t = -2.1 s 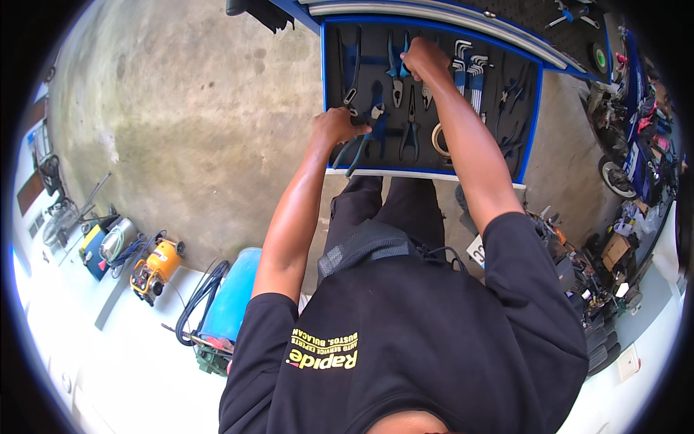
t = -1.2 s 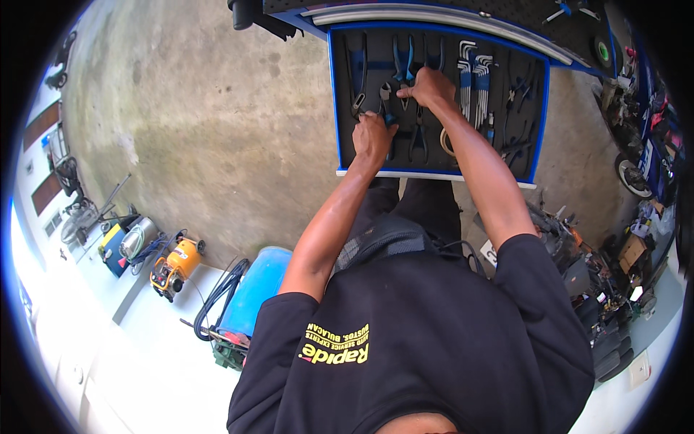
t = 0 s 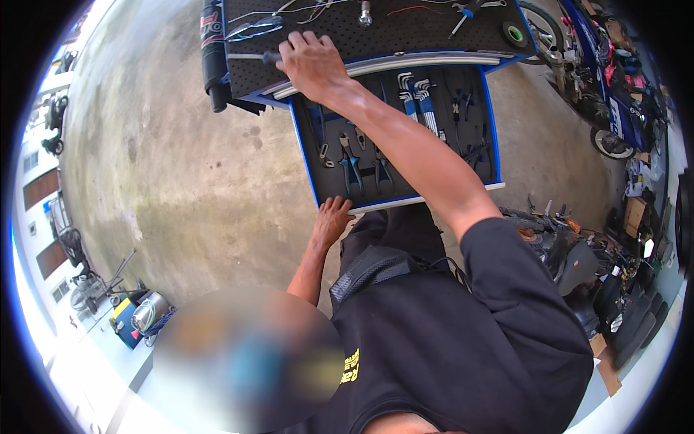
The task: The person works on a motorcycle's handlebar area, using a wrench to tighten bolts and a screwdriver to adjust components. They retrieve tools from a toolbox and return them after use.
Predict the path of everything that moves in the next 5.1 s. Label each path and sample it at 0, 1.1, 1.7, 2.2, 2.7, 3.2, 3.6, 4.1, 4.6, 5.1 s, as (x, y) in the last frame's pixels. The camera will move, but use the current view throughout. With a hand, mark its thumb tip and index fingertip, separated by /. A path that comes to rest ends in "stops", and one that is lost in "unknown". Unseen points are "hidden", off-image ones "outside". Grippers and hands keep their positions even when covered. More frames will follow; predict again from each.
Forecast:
black-handled screwdriver: (264, 56) (484, 140) (465, 114) (438, 93) (450, 89) (440, 98) (439, 100) (438, 102) (440, 96) (440, 96)
blue drawer of hammers and screwdrivers: hidden (394, 93) (401, 127) (397, 137) stops
left hand: (353, 218)/(349, 205) (319, 114)/(325, 113) (345, 191)/(349, 195) (352, 203)/(356, 207) stops
right hand: (283, 66)/(291, 54) (481, 167)/(487, 164) (472, 127)/(476, 120) (438, 83)/(446, 81) (439, 86)/(448, 79) (429, 96)/(437, 88) (434, 99)/(443, 96) (430, 98)/(442, 98) (433, 103)/(445, 101) (465, 12)/(480, 11)

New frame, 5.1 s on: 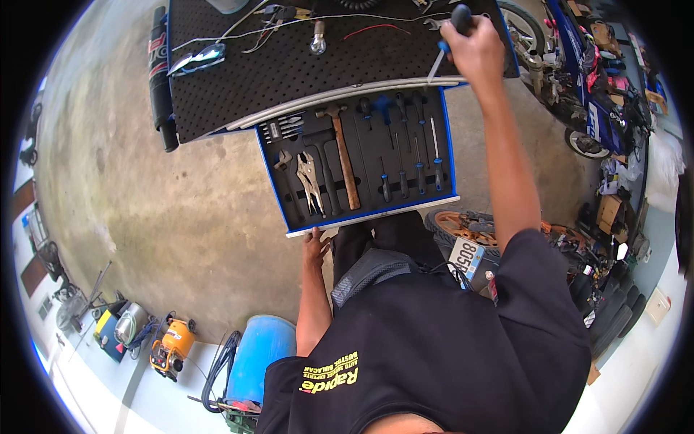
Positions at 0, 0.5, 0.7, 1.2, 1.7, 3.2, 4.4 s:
blue drawer of hammers and screwdrivers: (360, 155) (360, 155) (360, 155) (360, 155) (355, 128) hidden hidden
blue and black screwdriver: (445, 47) (392, 120) (390, 119) (389, 123) hidden hidden hidden
small silver combination wrench: (436, 22) (436, 22) (436, 22) (436, 22) (462, 13) (314, 232) hidden
left hand: (315, 226)/(319, 228) (316, 228)/(320, 231) (316, 229)/(319, 232) (316, 228)/(320, 232) (297, 175)/(304, 191) (264, 191)/(272, 193) (280, 232)/(284, 233)
right hand: (441, 29)/(460, 26) (385, 116)/(399, 103) (382, 115)/(394, 102) (382, 109)/(396, 102) (475, 22)/(474, 14) (341, 202)/(347, 197) (273, 202)/(271, 194)

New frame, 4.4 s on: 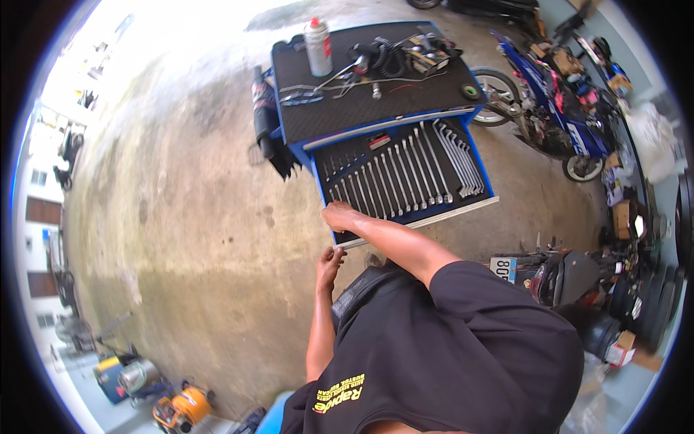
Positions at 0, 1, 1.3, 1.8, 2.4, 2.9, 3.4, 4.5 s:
black tape roll with green core: (471, 91) (458, 88) (454, 87) (431, 78) (439, 85) stops
test light with black coiled cord: (390, 60) (390, 60) (390, 60) (390, 60) (382, 53) (383, 60) (404, 51) (455, 196)
left hand: (341, 247)/(343, 253) (325, 181)/(331, 186) (319, 143)/(324, 147) (363, 81)/(360, 74) (369, 88)/(364, 88) (387, 78)/(376, 79) (381, 75)/(370, 83) (368, 85)/(365, 78)
right hand: (337, 220)/(334, 217) (458, 93)/(463, 82) (447, 82)/(449, 76) (419, 69)/(420, 63) (366, 78)/(381, 49) (375, 73)/(386, 54) (399, 38)/(404, 29) (459, 181)/(455, 179)

